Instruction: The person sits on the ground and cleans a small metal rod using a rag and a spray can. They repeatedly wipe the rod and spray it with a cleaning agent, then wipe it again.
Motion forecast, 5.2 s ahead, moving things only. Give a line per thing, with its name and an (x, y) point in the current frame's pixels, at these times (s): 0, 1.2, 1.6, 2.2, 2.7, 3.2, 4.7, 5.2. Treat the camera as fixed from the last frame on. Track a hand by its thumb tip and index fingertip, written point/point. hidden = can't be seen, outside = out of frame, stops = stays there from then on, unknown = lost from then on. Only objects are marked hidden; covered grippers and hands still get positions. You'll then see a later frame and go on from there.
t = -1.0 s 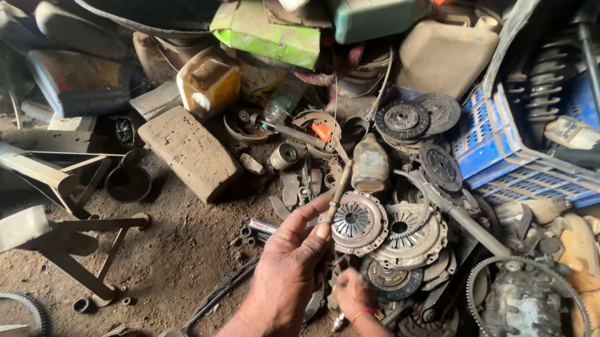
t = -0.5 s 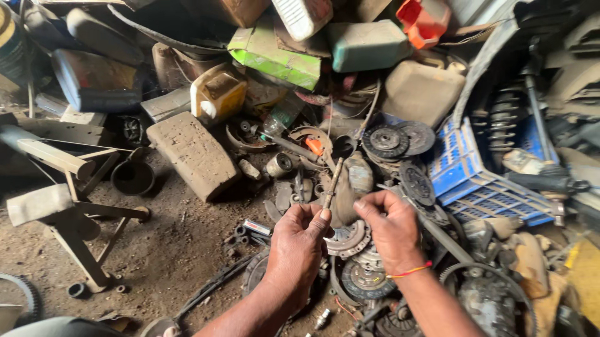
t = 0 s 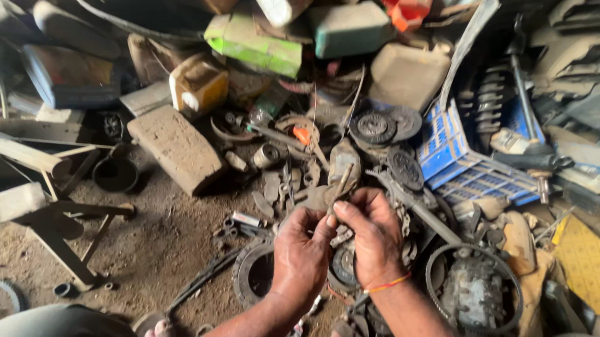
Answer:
small metal rod on a black cable: (339, 190) (317, 190) (312, 209) (340, 209) (341, 204) (340, 213) (328, 207) (340, 219)
dirty grey-brown rag: (321, 198) (341, 213) (317, 214) (323, 213) (312, 212) (323, 212) (341, 215) (321, 218)
left hand: (335, 215)/(331, 221) (311, 213)/(307, 220) (314, 228)/(311, 236) (325, 233)/(318, 241) (323, 228)/(326, 245) (325, 232)/(326, 254) (323, 230)/(322, 235) (331, 244)/(326, 247)
right hand: (341, 205)/(347, 199) (369, 199)/(368, 192) (316, 224)/(315, 217) (332, 220)/(340, 202) (339, 227)/(336, 189) (326, 223)/(338, 200) (355, 222)/(335, 213) (337, 219)/(338, 207)

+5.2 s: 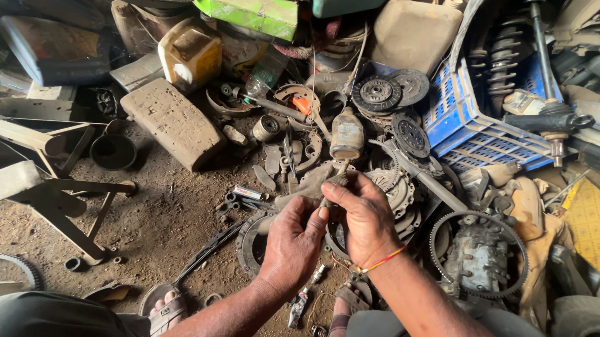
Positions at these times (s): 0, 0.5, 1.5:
small metal rod on a black cable: (334, 185) (340, 198) (341, 217)
dirty grey-brown rag: (314, 185) (339, 187) (331, 197)
left hand: (324, 211)/(320, 215) (333, 216)/(333, 221) (338, 229)/(333, 239)
right hand: (330, 186)/(331, 173) (362, 159)/(354, 162) (363, 161)/(355, 169)

